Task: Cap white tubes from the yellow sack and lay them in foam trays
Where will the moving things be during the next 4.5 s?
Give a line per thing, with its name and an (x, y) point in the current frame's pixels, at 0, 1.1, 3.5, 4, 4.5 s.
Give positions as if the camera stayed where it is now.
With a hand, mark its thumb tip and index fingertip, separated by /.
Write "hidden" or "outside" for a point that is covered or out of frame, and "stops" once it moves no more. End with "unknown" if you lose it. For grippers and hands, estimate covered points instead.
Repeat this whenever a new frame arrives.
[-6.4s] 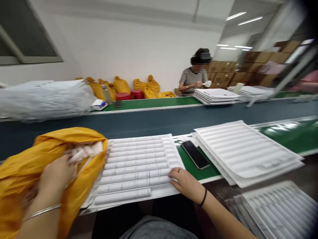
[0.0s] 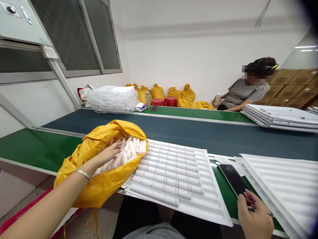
white tube: hidden (169, 181) outside outside outside
white printed tube cap: hidden (188, 184) outside outside outside
white printed tube cap: hidden hidden hidden (216, 184) (200, 178)
left hand: (120, 149)/(122, 145) (164, 187)/(171, 179) unknown
right hand: (241, 194)/(244, 190) (193, 193)/(187, 182) outside (211, 185)/(206, 182) (199, 187)/(192, 174)

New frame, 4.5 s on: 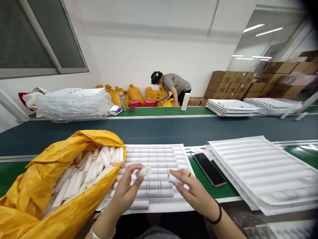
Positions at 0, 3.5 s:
white tube: (143, 172) (298, 184)
white printed tube cap: (175, 179) (313, 182)
right hand: (178, 184)/(171, 173) (174, 198)/(167, 190)

